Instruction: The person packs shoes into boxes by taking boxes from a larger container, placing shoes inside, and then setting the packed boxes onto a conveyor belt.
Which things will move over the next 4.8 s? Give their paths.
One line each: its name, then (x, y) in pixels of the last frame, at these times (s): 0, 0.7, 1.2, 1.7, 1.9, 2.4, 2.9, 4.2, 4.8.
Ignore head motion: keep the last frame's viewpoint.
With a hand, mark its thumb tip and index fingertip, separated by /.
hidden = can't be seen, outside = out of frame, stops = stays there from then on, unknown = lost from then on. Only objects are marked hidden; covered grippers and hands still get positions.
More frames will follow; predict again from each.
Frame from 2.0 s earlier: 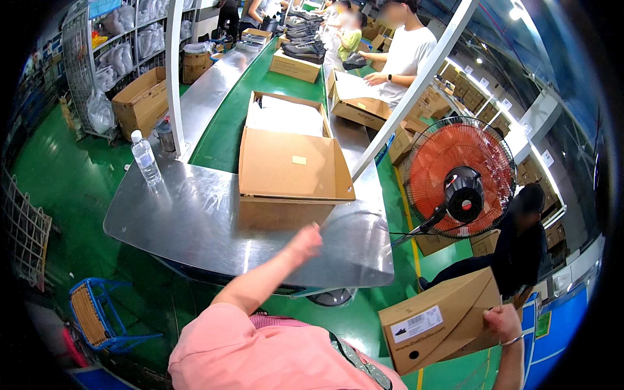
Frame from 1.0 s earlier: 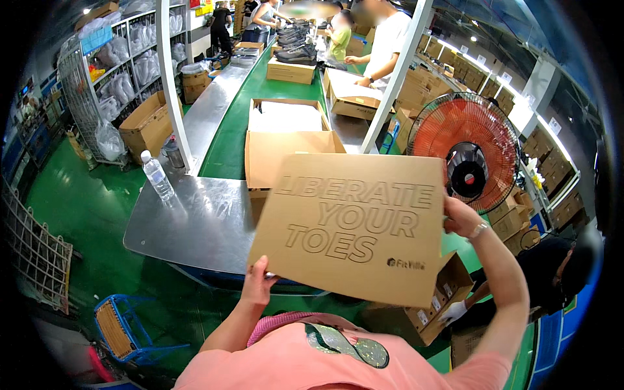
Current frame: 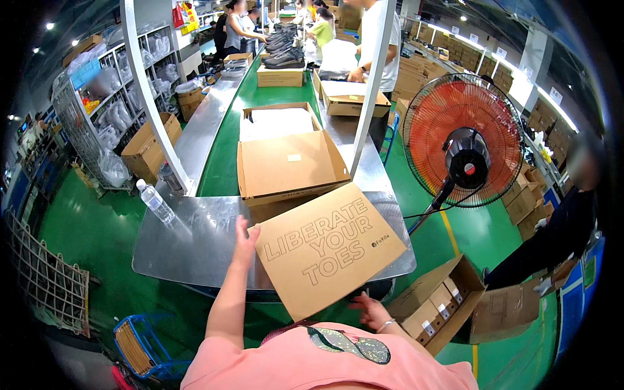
brown cardboard shoe box: (327, 249) (337, 249) (296, 227) (283, 248) (283, 249) (283, 237) (289, 241) (265, 243) (282, 220)
thin metal pick: hidden hidden (376, 238) (305, 281) (302, 282) hidden hidden hidden hidden
left hand: (255, 228)/(246, 220) (283, 289)/(270, 276) (288, 296)/(267, 274) (251, 287)/(246, 273) (250, 288)/(246, 274) (251, 298)/(248, 290) (155, 278)/(149, 255) (289, 350)/(268, 312) (333, 271)/(345, 258)
right hand: (365, 290)/(355, 298) (394, 260)/(377, 270) (399, 203)/(367, 226) (285, 286)/(285, 287) (284, 289)/(284, 289) (405, 240)/(397, 251) (391, 300)/(385, 307) (352, 215)/(349, 219) (354, 249)/(348, 252)

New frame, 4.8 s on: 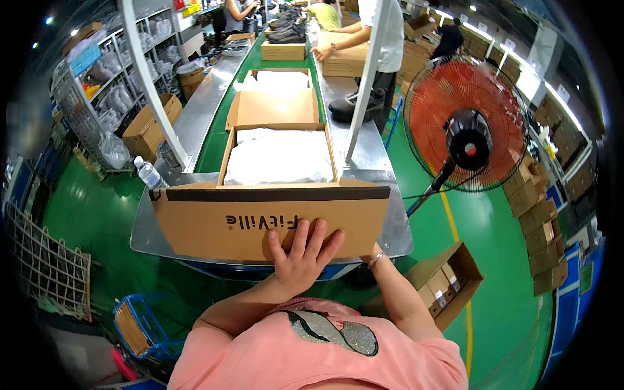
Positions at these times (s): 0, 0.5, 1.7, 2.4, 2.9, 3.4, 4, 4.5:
brown cardboard shoe box: (276, 195) (283, 183) (283, 183) (283, 183) (283, 183) (277, 172) (277, 157) (277, 166)
brown cardboard shoe box: (429, 300) (429, 300) (420, 312) (439, 316) (466, 322) (434, 320) (436, 320) (425, 322)
thin metal pick: hidden (375, 304) (404, 325) (445, 335) hidden hidden hidden (466, 335)
left hand: (323, 246)/(335, 231) (289, 275)/(300, 265) (341, 260)/(352, 227) (355, 273)/(349, 240) (299, 262)/(284, 265) (232, 230)/(235, 228) (246, 205)/(234, 210) (273, 227)/(277, 222)
right hand: (349, 226)/(344, 229) (367, 304)/(361, 307) (400, 330)/(401, 333) (446, 339)/(446, 339) (492, 332)/(494, 329) (465, 342)/(469, 334) (464, 332)/(464, 327) (452, 346)/(456, 347)

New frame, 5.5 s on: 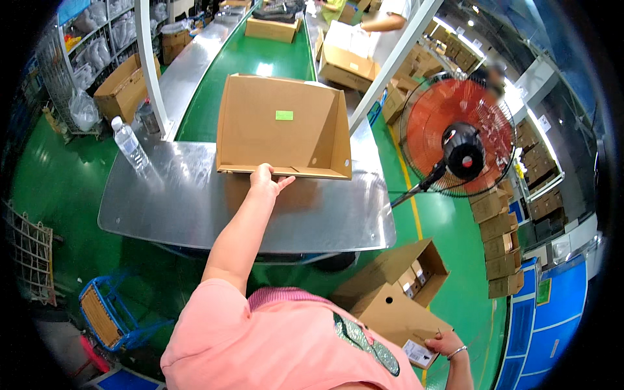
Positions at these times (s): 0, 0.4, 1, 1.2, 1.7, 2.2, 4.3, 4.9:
brown cardboard shoe box: (285, 125) (275, 140) (275, 130) (276, 118) (289, 97) stops
brown cardboard shoe box: (402, 322) (397, 318) (393, 313) (397, 310) (419, 281) (375, 226) (322, 213) (322, 206)
left hand: (273, 169)/(272, 167) (239, 198)/(229, 197) (295, 147)/(288, 123) (291, 128)/(285, 106) (359, 234)/(357, 225) (329, 272)/(343, 276) (272, 248)/(250, 232) (247, 246)/(247, 229)
right hand: (427, 343)/(429, 342) (424, 340)/(425, 339) (420, 338)/(426, 327) (426, 337)/(426, 336) (465, 304)/(465, 298) (410, 208)/(423, 199) (372, 241)/(362, 246) (382, 260)/(381, 260)

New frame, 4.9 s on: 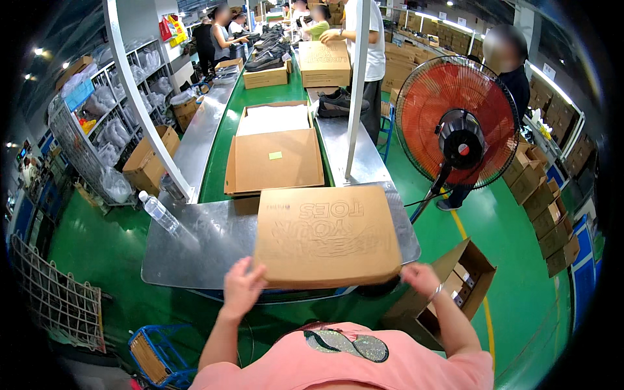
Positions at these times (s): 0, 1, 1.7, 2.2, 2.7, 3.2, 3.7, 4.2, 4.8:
brown cardboard shoe box: (327, 236) (335, 254) (331, 245) (352, 224) (294, 235) (289, 241) (291, 232) (267, 248) (259, 192)
thin metal pick: hidden hidden hidden hidden (316, 265) (337, 250) hidden hidden hidden
left hand: (264, 283)/(262, 267) (283, 224)/(261, 207) (316, 314)/(305, 288) (302, 280)/(282, 253) (262, 272)/(249, 261) (259, 276)/(252, 264) (143, 266)/(152, 250) (156, 313)/(170, 290) (266, 227)/(249, 235)
right hand: (401, 274)/(401, 275) (400, 280)/(404, 281) (395, 287)/(385, 294) (409, 269)/(396, 270) (295, 268)/(300, 271) (316, 250)/(319, 254) (414, 264)/(413, 274) (384, 224)/(386, 234) (339, 228)/(338, 224)

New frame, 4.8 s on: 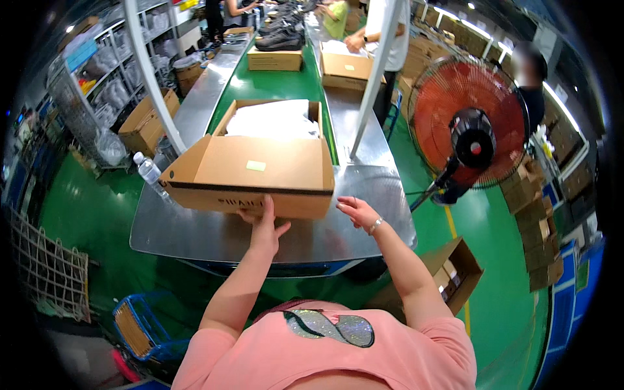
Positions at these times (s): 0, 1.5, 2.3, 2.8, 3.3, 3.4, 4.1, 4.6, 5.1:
brown cardboard shoe box: (263, 161) (278, 105) stops
brown cardboard shoe box: hidden (409, 298) (449, 306) (470, 285) (375, 229) (355, 226) (312, 211) (312, 221) (312, 216)
thin metal pick: hidden (419, 307) (475, 317) (538, 262) hidden hidden hidden hidden hidden
left hand: (269, 198)/(249, 205) (350, 239)/(353, 200) (385, 254)/(371, 222) (382, 277)/(381, 282) (301, 263)/(321, 276) (286, 272)/(308, 280) (265, 259)/(250, 244) (287, 286)/(270, 254) (285, 292)/(279, 266)
right hand: (342, 207)/(340, 203) (414, 312)/(416, 313) (466, 322)/(467, 318) (525, 289)/(525, 293) (421, 148)/(448, 161) (376, 136)/(403, 143) (376, 237)/(376, 246) (367, 268)/(362, 279) (381, 256)/(376, 270)

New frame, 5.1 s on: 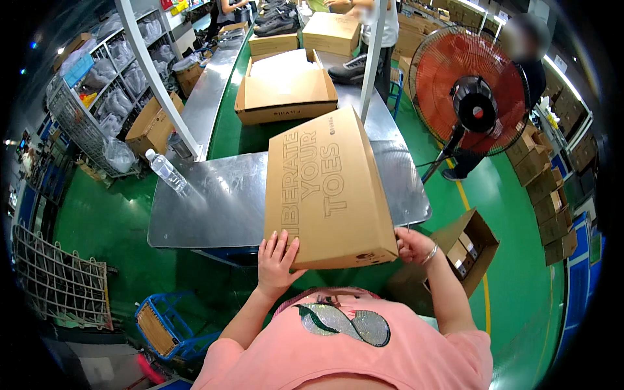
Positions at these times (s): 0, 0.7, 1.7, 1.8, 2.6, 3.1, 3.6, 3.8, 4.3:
brown cardboard shoe box: (327, 190) (289, 200) (289, 202) (286, 193) (287, 189) (286, 193) (273, 197) (292, 184) (349, 204)
thin metal pick: hidden (366, 215) hidden hidden hidden hidden hidden hidden (404, 301)
left hand: (305, 269)/(298, 242) (282, 256)/(266, 238) (260, 260)/(269, 247) (259, 258)/(260, 244) (195, 263)/(187, 251) (167, 273)/(167, 246) (250, 299)/(224, 268) (284, 282)/(267, 268) (340, 283)/(325, 271)
right hand: (398, 226)/(394, 240) (351, 209)/(339, 227) (398, 174)/(392, 176) (378, 202)/(380, 191) (424, 201)/(423, 202) (406, 230)/(405, 230) (362, 156)/(366, 155) (358, 183)/(357, 190) (396, 299)/(390, 305)

